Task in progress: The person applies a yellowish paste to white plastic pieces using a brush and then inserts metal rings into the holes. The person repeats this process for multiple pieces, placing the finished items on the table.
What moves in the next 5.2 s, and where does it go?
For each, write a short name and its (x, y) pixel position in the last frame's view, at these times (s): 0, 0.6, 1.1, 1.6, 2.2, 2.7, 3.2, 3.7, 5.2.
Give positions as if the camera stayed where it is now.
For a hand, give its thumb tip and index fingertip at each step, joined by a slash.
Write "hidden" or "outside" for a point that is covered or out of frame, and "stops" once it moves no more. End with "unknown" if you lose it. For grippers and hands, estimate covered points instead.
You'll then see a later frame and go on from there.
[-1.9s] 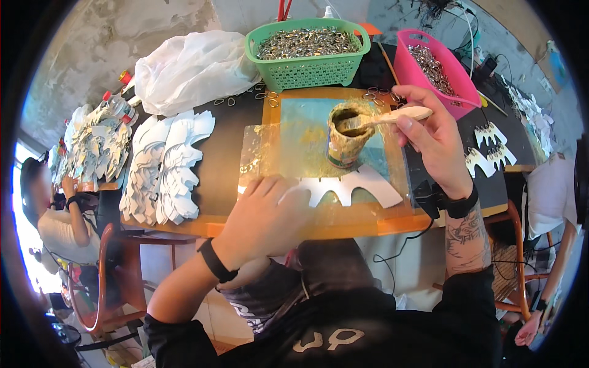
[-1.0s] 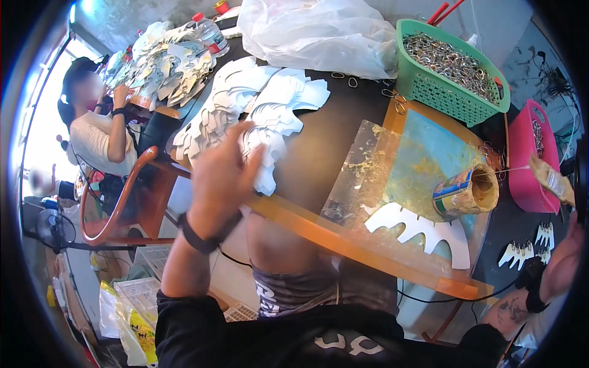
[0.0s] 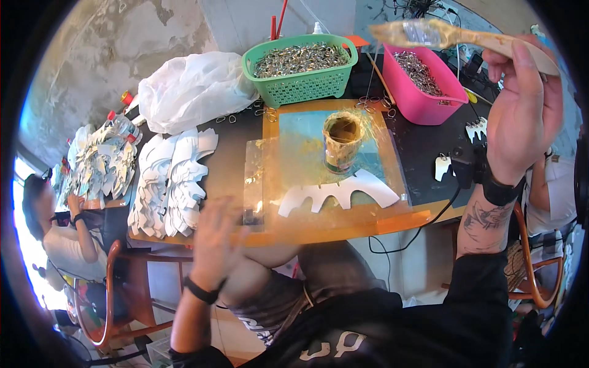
wooden-handled glue brush: (465, 37) (370, 92) (346, 106) (413, 78) (373, 85) (440, 108) (440, 64) (309, 191) (393, 95)
left hand: (241, 231)/(236, 210) (292, 245)/(283, 216) (291, 226)/(280, 201) (297, 219)/(294, 190) (286, 231)/(283, 206) (278, 242)/(277, 224) (288, 249)/(285, 230) (340, 258)/(326, 221) (337, 262)/(328, 227)
right hand: (523, 63)/(511, 38) (377, 79)/(377, 76) (348, 102)/(349, 96) (430, 60)/(422, 55) (394, 70)/(384, 66) (465, 80)/(456, 69) (501, 102)/(482, 78) (320, 183)/(322, 175) (440, 108)/(427, 93)

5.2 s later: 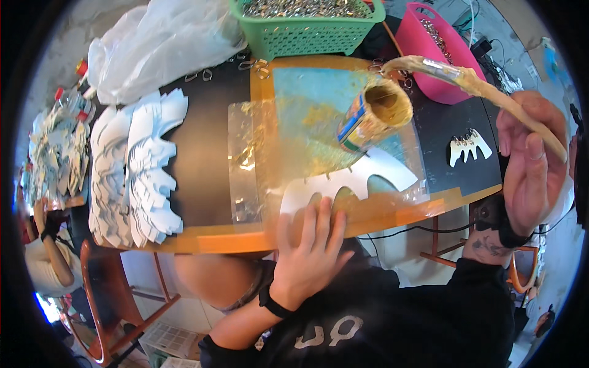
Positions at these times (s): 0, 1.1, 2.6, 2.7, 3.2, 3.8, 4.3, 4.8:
wooden-handled glue brush: (483, 89) (451, 87) (444, 170) (394, 182) (366, 183) (382, 179) (377, 180) (384, 179)
left hand: (347, 253)/(338, 214) (336, 259)/(331, 226) (344, 246)/(339, 211) (345, 246)/(341, 210) (346, 247)/(344, 211) (346, 245)/(342, 211) (349, 247)/(346, 211) (343, 248)/(341, 212)
right hand: (539, 138)/(522, 108) (461, 82)/(457, 74) (492, 176)/(489, 170) (426, 174)/(429, 172) (375, 179)/(382, 180) (394, 175)/(399, 175) (398, 187)/(402, 186) (400, 180)/(404, 176)

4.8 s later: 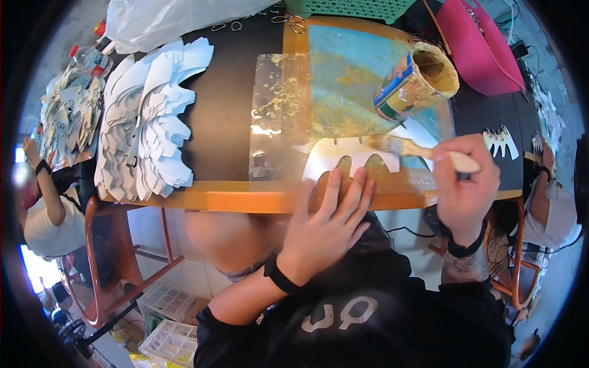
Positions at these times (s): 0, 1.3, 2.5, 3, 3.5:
wooden-handled glue brush: (421, 152) (416, 152) (482, 61) (530, 90) hidden
left hand: (363, 223)/(367, 183) (361, 225)/(366, 185) (393, 233)/(397, 191) (392, 228)/(397, 189) (389, 226)/(386, 185)
right hand: (438, 156)/(443, 152) (437, 151)/(441, 148) (485, 52)/(483, 56) (551, 87)/(543, 84) unknown

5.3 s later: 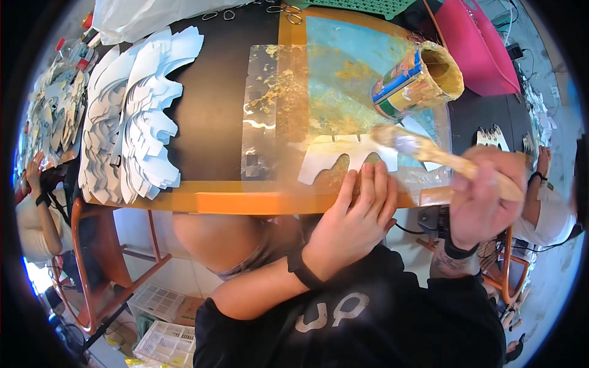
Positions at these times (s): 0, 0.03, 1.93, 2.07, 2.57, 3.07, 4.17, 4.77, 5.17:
wooden-handled glue brush: (446, 159) (437, 160) (452, 151) (451, 168) (470, 146) (542, 133) hidden (471, 139) (446, 145)
left hand: (386, 221)/(387, 179) (385, 221)/(386, 179) (381, 218)/(387, 186) (380, 219)/(387, 187) (381, 218)/(389, 185) (380, 218)/(387, 188) (374, 217)/(381, 191) (392, 211)/(394, 184) (412, 211)/(404, 177)
right hand: (491, 174)/(487, 166) (467, 165)/(465, 159) (457, 148)/(463, 147) (463, 161)/(469, 159) (468, 146)/(470, 146) (565, 143)/(557, 135) unknown

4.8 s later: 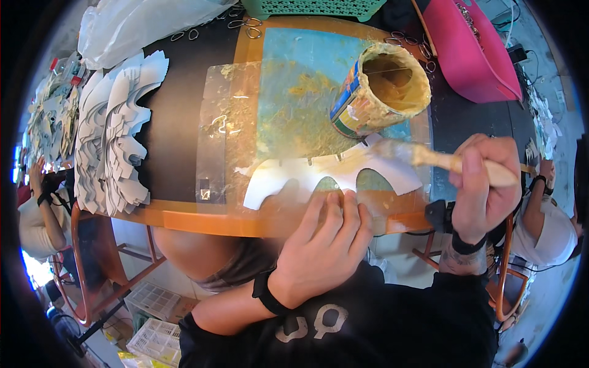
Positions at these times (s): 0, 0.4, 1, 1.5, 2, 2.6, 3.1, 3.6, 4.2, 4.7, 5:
wooden-handled glue brush: (445, 161) (411, 170) (418, 158) (425, 164) (474, 186) (500, 73) (524, 82) hidden (429, 160) (435, 148) (439, 148)
left hand: (356, 234)/(357, 208) (377, 237)/(368, 200) (382, 228)/(378, 184) (382, 227)/(380, 187) (380, 228)/(379, 190) (383, 225)/(386, 189) (382, 225)/(387, 189) (382, 227)/(388, 189) (381, 228)/(387, 191) stops
right hand: (453, 152)/(457, 155) (429, 167)/(437, 166) (432, 161)/(439, 158) (426, 176)/(438, 167) (494, 211)/(492, 181) unknown

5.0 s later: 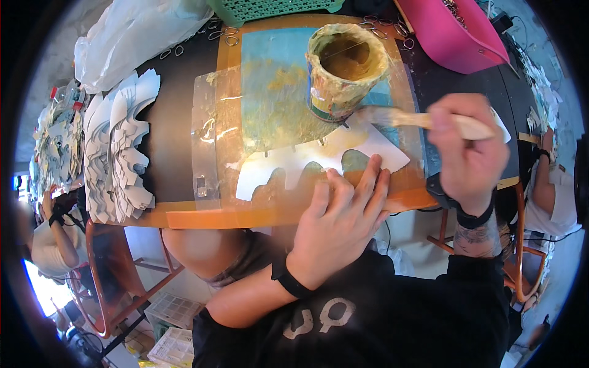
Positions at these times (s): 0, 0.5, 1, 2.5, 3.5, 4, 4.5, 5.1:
wooden-handled glue brush: (423, 121) (430, 138) (407, 138) (429, 144) (411, 71) stops
white scalloped plastic piece: (326, 151) (326, 151) (326, 151) (326, 151) (343, 168) (409, 155) stops
left hand: (375, 211)/(378, 172) (377, 210)/(378, 173) (380, 211)/(380, 171) (339, 242)/(328, 204) (318, 260)/(324, 250) (316, 185)/(314, 179) (97, 86)/(90, 89) outside
right hand: (432, 113)/(436, 115) (427, 127)/(430, 129) (413, 133)/(419, 127) (500, 130)/(490, 128) (398, 156)/(405, 150) (484, 155)/(482, 154) (543, 118)/(539, 120) outside

